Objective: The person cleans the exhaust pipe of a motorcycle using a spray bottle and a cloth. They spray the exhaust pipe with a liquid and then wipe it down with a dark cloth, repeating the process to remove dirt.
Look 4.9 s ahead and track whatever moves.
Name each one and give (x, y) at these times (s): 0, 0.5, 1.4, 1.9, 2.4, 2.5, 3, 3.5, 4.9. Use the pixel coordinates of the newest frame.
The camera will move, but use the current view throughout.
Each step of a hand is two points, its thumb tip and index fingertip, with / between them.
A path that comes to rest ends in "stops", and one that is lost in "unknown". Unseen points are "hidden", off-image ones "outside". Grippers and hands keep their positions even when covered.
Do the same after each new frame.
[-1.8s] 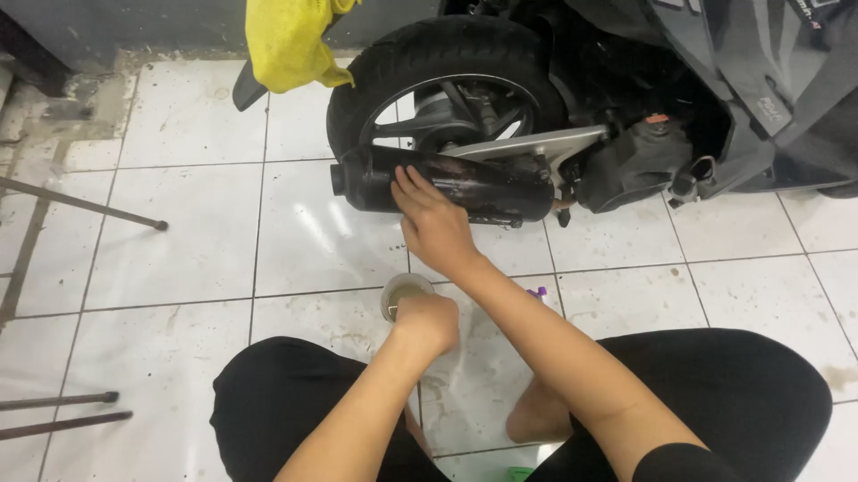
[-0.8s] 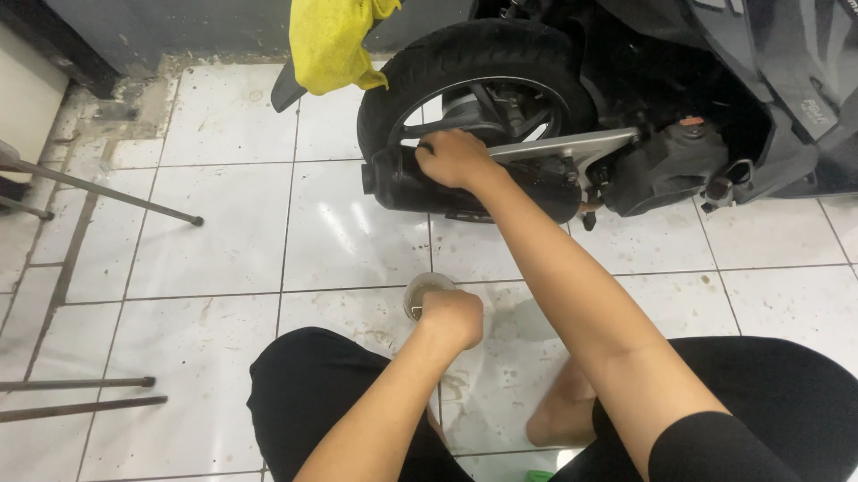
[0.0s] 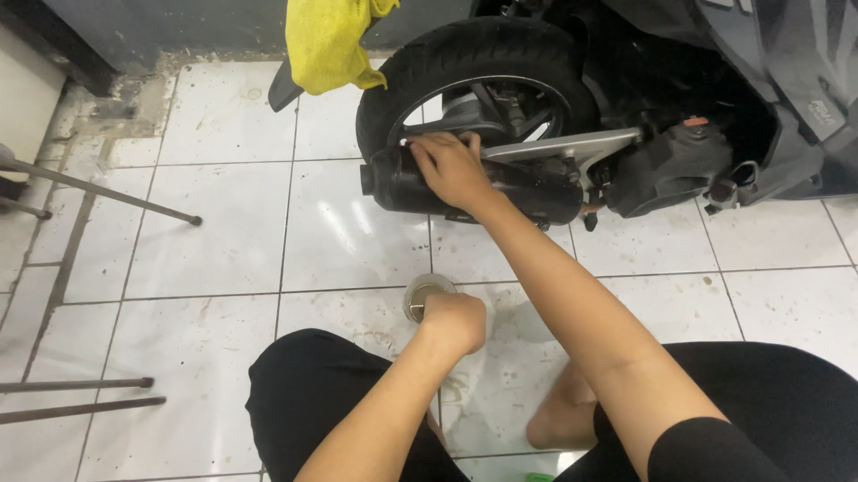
left hand: (459, 329)/(461, 332) (457, 331)/(459, 332) (473, 345)/(478, 348) (485, 371)/(485, 368) (473, 369)/(478, 367) (473, 366)/(479, 364) stops
right hand: (413, 146)/(408, 143) (419, 143)/(423, 148) (401, 184)/(410, 146) (389, 178)/(400, 143) (382, 183)/(404, 132) (383, 197)/(401, 139) (399, 217)/(411, 145) (422, 213)/(407, 150) (517, 190)/(498, 166)

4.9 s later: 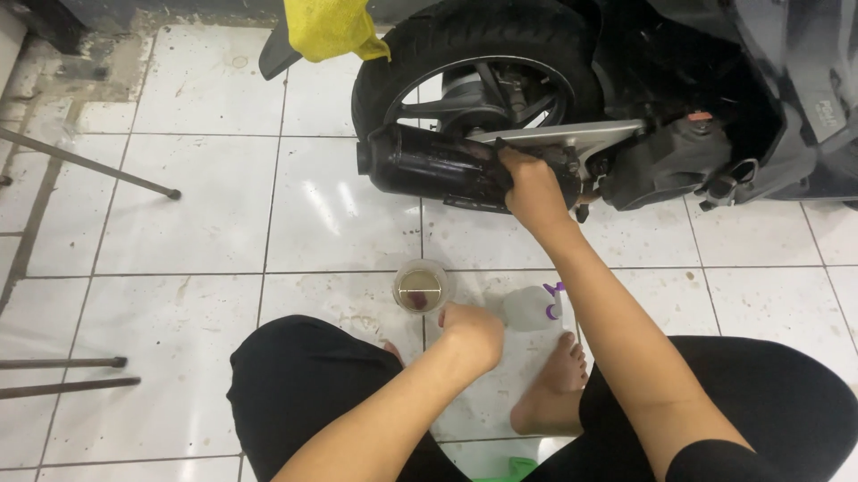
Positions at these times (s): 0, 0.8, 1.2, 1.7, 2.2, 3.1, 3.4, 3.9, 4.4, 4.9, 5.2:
dark cloth: (504, 161) (515, 165) (533, 189) (568, 209) (555, 194) (518, 160) (523, 168) (521, 172) (517, 170) (467, 160) (444, 178)
left hand: (464, 354)/(474, 349) (463, 346)/(469, 347) (464, 344)/(467, 348) (471, 349)/(467, 352) (467, 347)/(462, 352) (466, 346)/(466, 350) stops
right hand: (518, 180)/(500, 155) (527, 171)/(509, 145) (540, 203)/(528, 169) (573, 218)/(566, 184) (555, 213)/(534, 180) (531, 166)/(513, 148) (536, 181)/(518, 156) (536, 181)/(519, 160) (527, 180)/(511, 150) (479, 167)/(460, 137) (463, 197)/(433, 156)

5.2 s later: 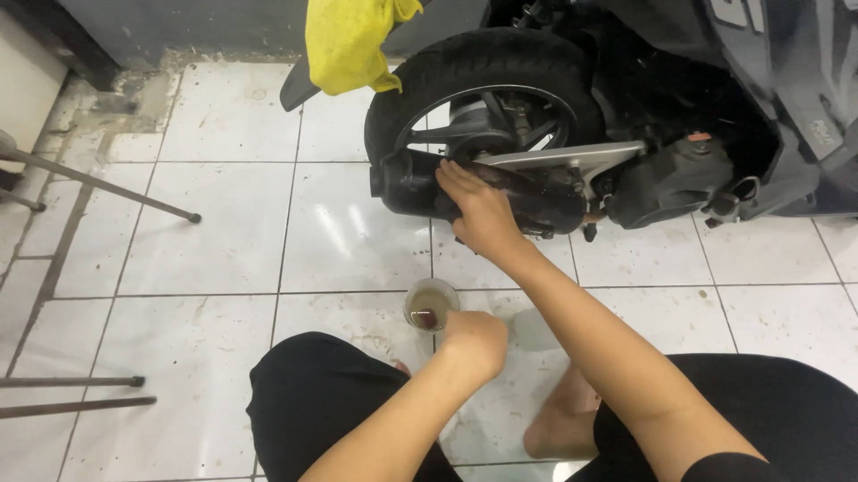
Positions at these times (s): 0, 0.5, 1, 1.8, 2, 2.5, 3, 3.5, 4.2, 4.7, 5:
dark cloth: (449, 195) (431, 208) (437, 195) (440, 173) (433, 184) (425, 196) (422, 217) (423, 232) (445, 250) (481, 243) (463, 249)
right hand: (468, 213)/(439, 175) (450, 223)/(419, 185) (459, 212)/(422, 173) (457, 180)/(442, 155) (455, 200)/(421, 167) (447, 211)/(421, 178) (443, 224)/(416, 194) (434, 256)/(412, 223) (449, 278)/(452, 232) (494, 240)/(496, 234) (478, 249)/(464, 245)

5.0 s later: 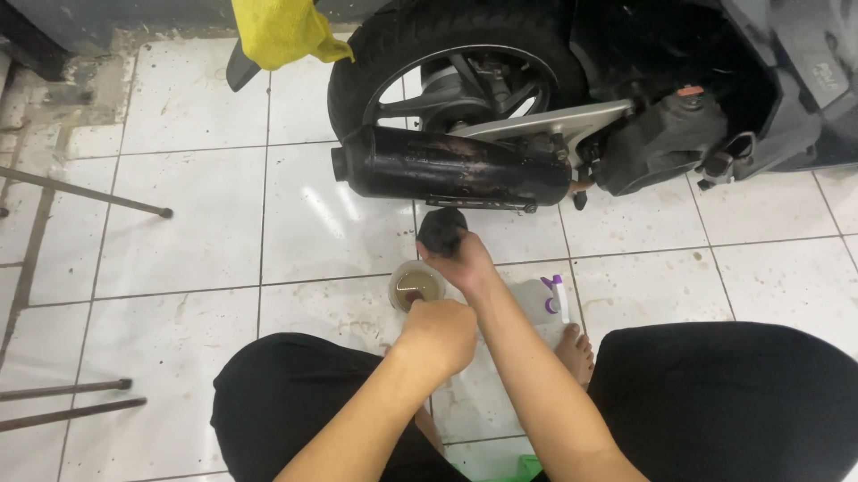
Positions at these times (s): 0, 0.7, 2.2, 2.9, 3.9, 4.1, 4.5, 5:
dark cloth: (442, 230) (470, 221) (543, 221) (554, 212) (462, 161) (451, 165) (420, 153) (482, 165)
left hand: (451, 336)/(450, 342) (445, 340)/(447, 345) (453, 338)/(440, 341) (460, 341)/(444, 343) (461, 343)/(448, 343) (472, 338)/(454, 345) (464, 339)/(451, 338) (455, 334)/(441, 334)
right hand: (458, 230)/(444, 226) (474, 205)/(467, 190) (553, 218)/(554, 211) (558, 209)/(564, 194) (466, 169)/(452, 139) (461, 183)/(444, 148) (425, 188)/(409, 155) (487, 180)/(478, 152)

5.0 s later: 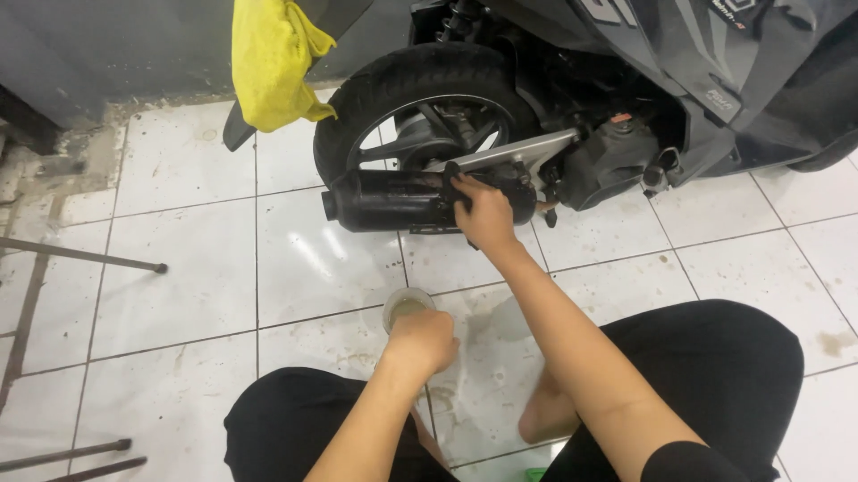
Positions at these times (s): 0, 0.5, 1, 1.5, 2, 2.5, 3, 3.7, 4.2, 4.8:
dark cloth: (456, 191) (488, 198) (521, 206) (524, 206) (508, 200) (520, 210) (489, 246) (499, 241) (491, 248) (483, 275)
left hand: (448, 343)/(435, 346) (441, 343)/(430, 348) (444, 342)/(432, 343) (447, 343)/(431, 344) (446, 341)/(433, 343) (479, 282)/(475, 275) (475, 244)/(458, 228) (483, 239)/(468, 257) (471, 236)/(469, 238) (478, 273)/(462, 257)
right hand: (462, 204)/(451, 181) (493, 214)/(479, 197) (525, 215)/(518, 197) (528, 213)/(522, 198) (509, 217)/(495, 192) (538, 207)/(527, 190) (529, 196)/(489, 201) (492, 222)/(486, 224) (505, 218)/(496, 218) (492, 259)/(489, 243)

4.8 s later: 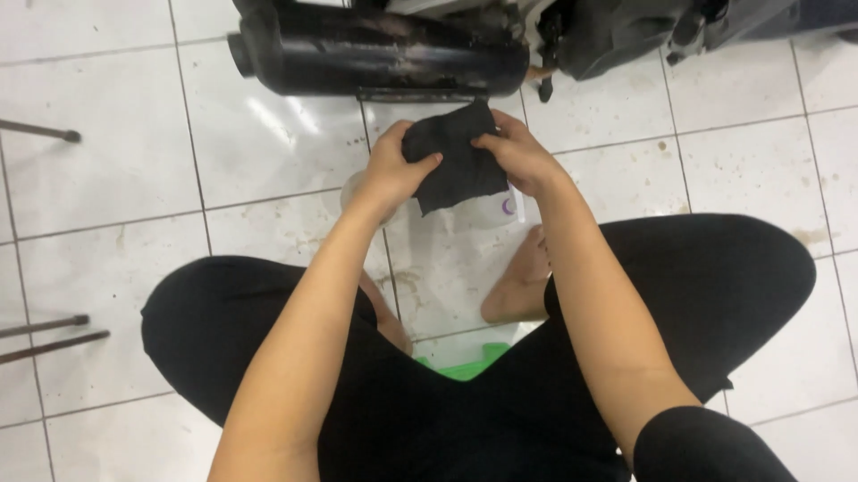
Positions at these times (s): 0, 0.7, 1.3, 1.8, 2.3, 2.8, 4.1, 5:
dark cloth: (453, 158) (444, 211) (447, 240) (436, 201) (428, 214) stops
left hand: (443, 156)/(427, 135) (424, 234)/(421, 210) (410, 244)/(411, 237) (399, 229)/(401, 230) (386, 202)/(387, 203) (367, 234)/(357, 220) (357, 232)/(358, 236) (350, 248)/(357, 239)
right hand: (461, 140)/(460, 118) (457, 202)/(447, 180) (445, 222)/(433, 207) (439, 241)/(426, 224) (432, 225)/(431, 221) (422, 206)/(425, 204) (382, 211)/(379, 207) (382, 201)/(375, 200)

